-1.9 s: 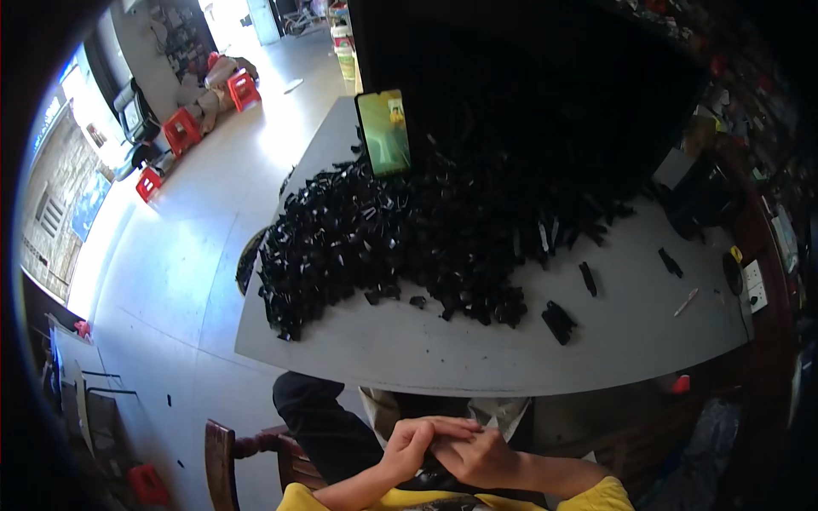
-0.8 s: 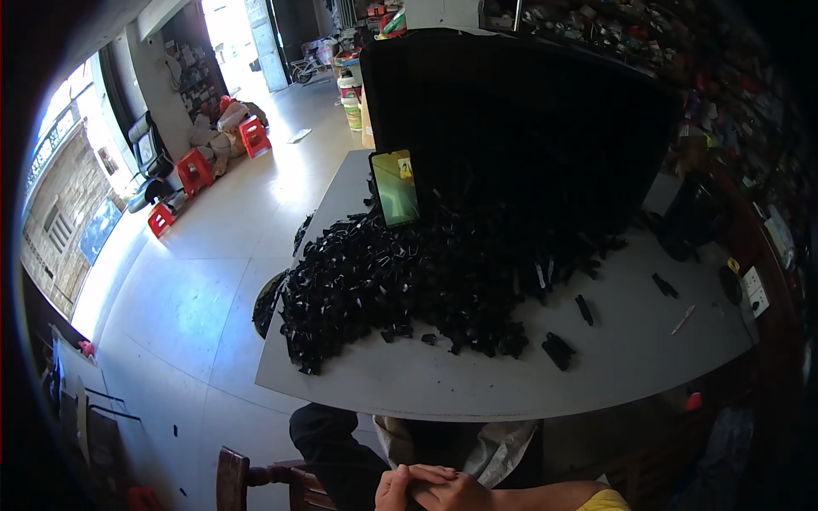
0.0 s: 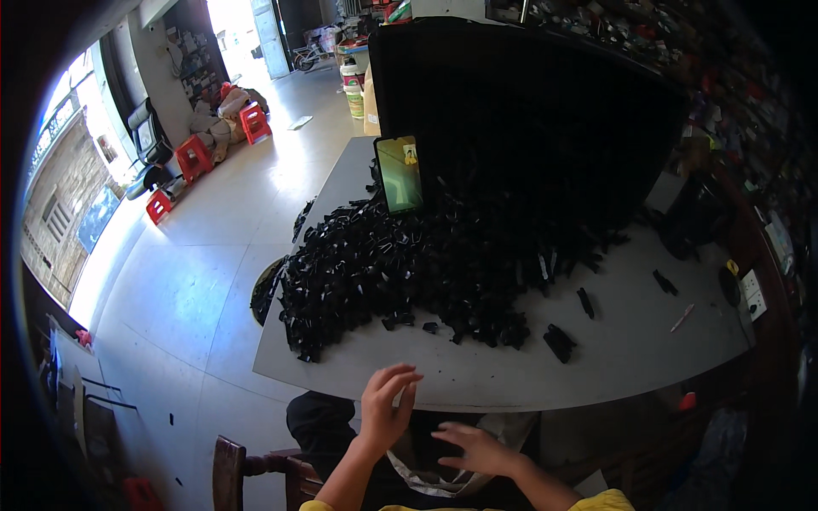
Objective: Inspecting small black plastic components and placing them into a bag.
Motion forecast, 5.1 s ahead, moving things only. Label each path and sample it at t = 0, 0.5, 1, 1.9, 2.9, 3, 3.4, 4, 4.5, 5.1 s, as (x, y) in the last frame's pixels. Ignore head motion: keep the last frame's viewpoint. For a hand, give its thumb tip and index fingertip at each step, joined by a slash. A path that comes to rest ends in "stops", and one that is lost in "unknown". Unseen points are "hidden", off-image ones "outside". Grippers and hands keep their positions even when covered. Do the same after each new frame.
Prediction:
long black plastic piece: (559, 344) (559, 344) (555, 340) (529, 399) (493, 414) (491, 415) (493, 413) (495, 412) (550, 373) (543, 370)
small black plastic cap: (431, 327) (431, 327) (429, 330) (468, 400) (477, 410) (476, 411) hidden hidden hidden hidden
left hand: (409, 385)/(418, 378) (407, 354)/(416, 342) (422, 338)/(426, 331) (458, 420)/(459, 411) (464, 427)/(467, 421) (464, 428)/(466, 421) (475, 432)/(497, 443) (427, 382)/(426, 366) (394, 340)/(387, 322) (409, 327)/(390, 290)
right hand: (442, 457)/(437, 427) (568, 379)/(565, 373) (552, 349)/(561, 338) (520, 406)/(531, 397) (492, 429)/(492, 407) (491, 431)/(491, 408) (458, 469)/(454, 449) (488, 413)/(498, 404) (551, 360)/(559, 353) (547, 360)/(552, 354)

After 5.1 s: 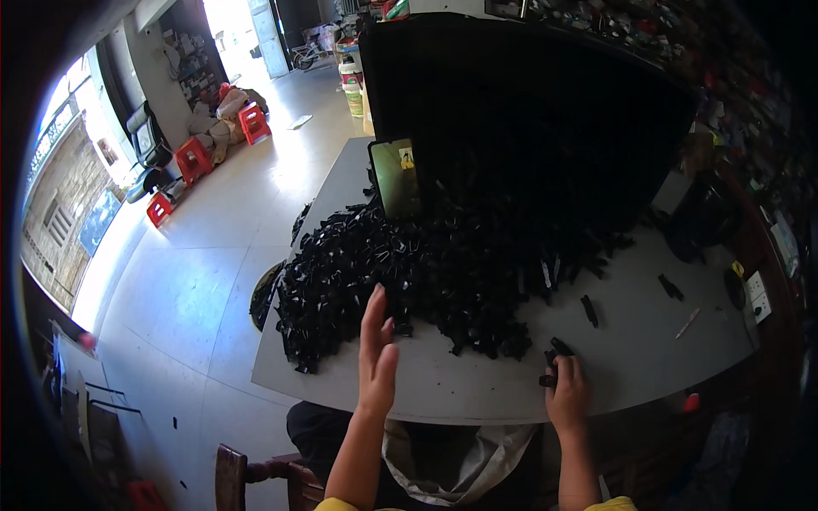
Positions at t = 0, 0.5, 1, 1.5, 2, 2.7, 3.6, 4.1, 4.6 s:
long black plastic piece: (547, 381) (548, 381) (575, 375) (551, 394) (484, 456) hidden hidden hidden hidden
long black plastic piece: (551, 359) (551, 359) (551, 359) (554, 363) (491, 433) hidden hidden hidden hidden
long black plastic piece: (561, 347) (561, 347) (561, 347) (561, 347) (561, 347) (561, 347) (568, 355) (482, 402) (472, 421)
small black plastic cap: hidden hidden (381, 333) (398, 382) (446, 427) hidden hidden hidden hidden
small black plastic cap: hidden hidden (407, 328) (407, 328) (407, 328) (407, 328) (407, 330) (457, 402) (456, 424)
left hand: (408, 341)/(389, 302) (392, 348)/(395, 343) (389, 335)/(379, 334) (399, 393)/(397, 384) (443, 441)/(442, 432) (442, 448)/(476, 465) (404, 341)/(403, 333) (448, 416)/(449, 407) (454, 439)/(449, 435)
right hand: (550, 369)/(556, 364) (555, 369)/(558, 364) (564, 363)/(568, 359) (565, 382)/(545, 360) (481, 446)/(483, 418) (454, 483)/(439, 465) (567, 360)/(578, 351) (496, 419)/(495, 398) (484, 445)/(478, 424)

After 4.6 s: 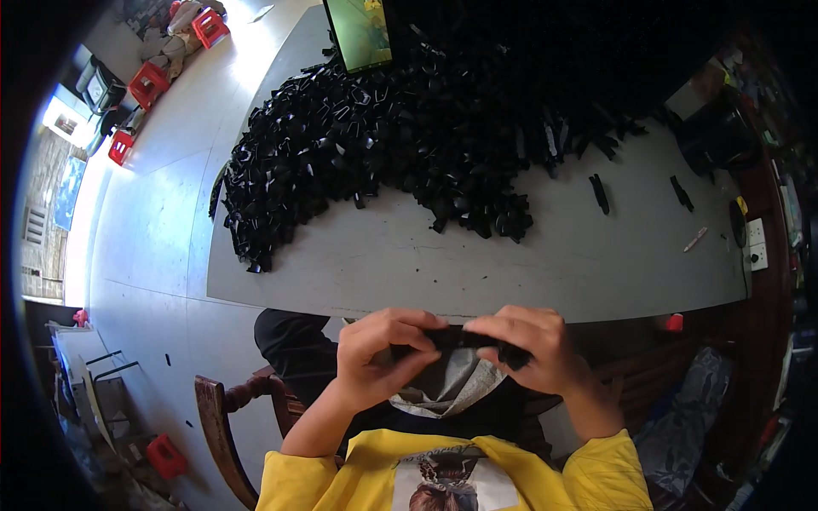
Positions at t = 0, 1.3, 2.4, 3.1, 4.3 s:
long black plastic piece: (599, 193) hidden (466, 319) (463, 333) hidden
left hand: (437, 350)/(430, 346) (363, 239)/(365, 228) (437, 331)/(431, 321) (437, 347)/(431, 334) (440, 284)/(449, 279)
right hand: (474, 356)/(467, 330) (596, 222)/(591, 205) (489, 337)/(470, 304) (489, 352)/(467, 318) (425, 370)/(422, 327)

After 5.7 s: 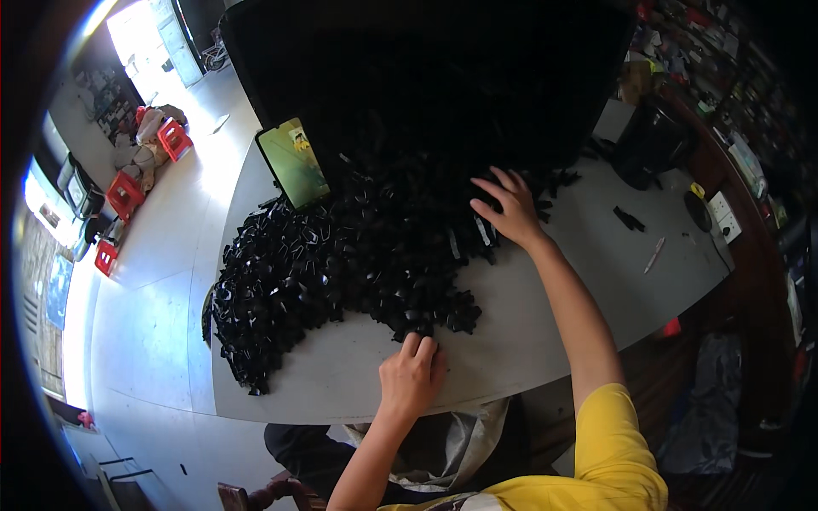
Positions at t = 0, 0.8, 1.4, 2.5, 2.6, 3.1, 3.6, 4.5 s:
bunch of long black plastic pieces: (504, 211) (509, 299) stops
small black plastic cap: hidden (442, 376) (429, 393) (432, 420) (433, 423) hidden hidden hidden
long black plastic piece: hidden hidden hidden (451, 419) (451, 422) hidden hidden (532, 340)
left hand: (439, 352)/(431, 352) (439, 384)/(440, 376) (429, 403)/(428, 397) (431, 433)/(426, 426) (432, 436)/(428, 429) (437, 448)/(476, 457) (448, 452)/(489, 456) (479, 398)/(475, 385)
right hand: (474, 205)/(479, 185) (515, 288)/(510, 259) (533, 297)/(533, 277) (467, 426)/(466, 419) (466, 428)/(465, 421) (450, 480)/(455, 475) (453, 485)/(460, 478) (529, 330)/(537, 322)

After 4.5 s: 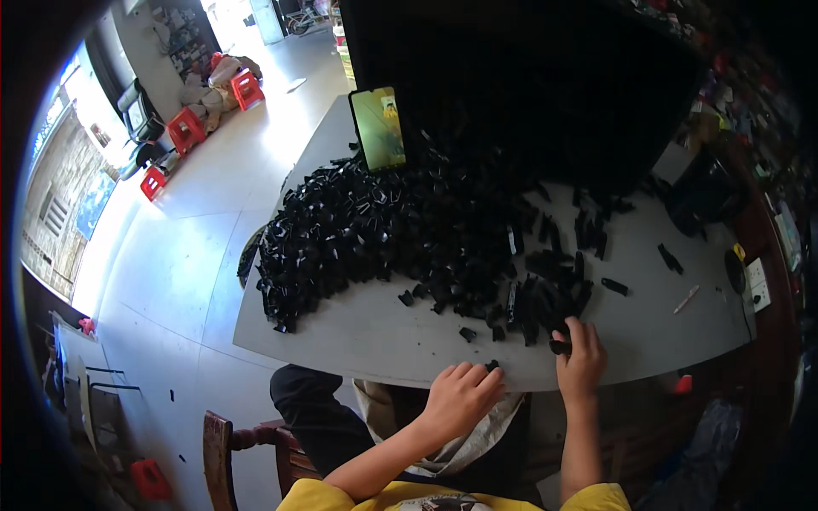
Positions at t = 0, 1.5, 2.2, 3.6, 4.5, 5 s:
long black plastic piece: (560, 346) (561, 328) (563, 334) (564, 340) (580, 340) (508, 419)
small black plastic cap: (492, 367) hidden hidden (464, 355) (451, 348) (449, 386)
long black plastic piece: hidden hidden hidden hidden (615, 340) (472, 391)
left hand: (497, 387)/(497, 374) (485, 363)/(475, 358) (482, 370)/(474, 364) (467, 366)/(461, 360) (449, 364)/(449, 355) (446, 399)/(440, 388)
right hand: (559, 336)/(569, 329) (559, 328)/(562, 315) (560, 327)/(566, 327) (564, 338)/(572, 328) (586, 339)/(577, 326) (483, 403)/(483, 381)

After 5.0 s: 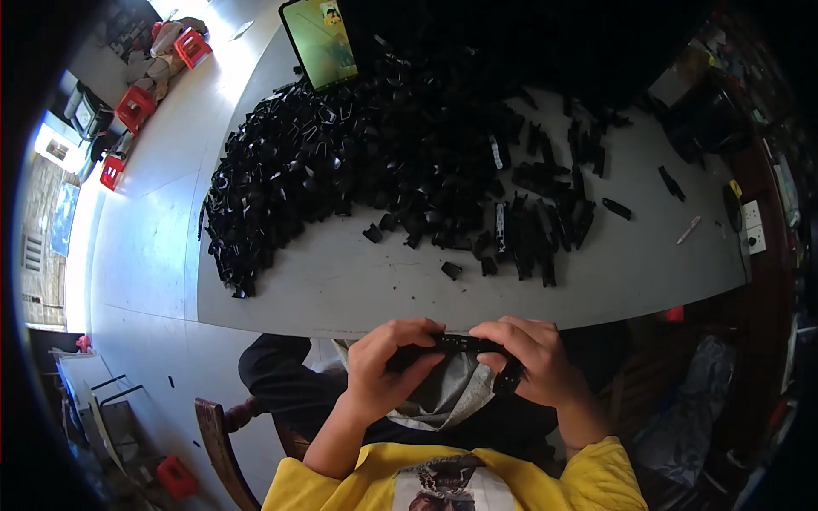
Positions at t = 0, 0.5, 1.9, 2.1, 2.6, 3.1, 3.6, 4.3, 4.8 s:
long black plastic piece: (507, 377) (503, 385) (539, 284) (547, 320) (504, 373) (515, 379) (491, 393) (491, 370) (521, 291)
small black plastic cap: (451, 270) (451, 270) (447, 277) (448, 304) (450, 330) (450, 337) hidden hidden hidden
long black plastic piece: hidden (548, 267) (551, 266) (541, 285) (480, 333) (485, 338) (470, 352) hidden hidden
small black plastic cap: (373, 234) (373, 234) (373, 234) (373, 234) (373, 234) (373, 234) (373, 234) (373, 234) (379, 255)
left hand: (433, 354)/(424, 344) (443, 365)/(435, 342) (437, 292)/(441, 282) (435, 319)/(437, 309) (443, 346)/(443, 336) (446, 355)/(439, 349) (451, 364)/(456, 357) (402, 274)/(398, 257) (381, 261)/(371, 262)
right hand: (477, 357)/(475, 333) (473, 374)/(471, 344) (547, 286)/(560, 271) (540, 303)/(549, 285) (513, 355)/(498, 325) (504, 356)/(500, 331) (483, 378)/(473, 356) (467, 377)/(472, 359) (529, 298)/(531, 268)

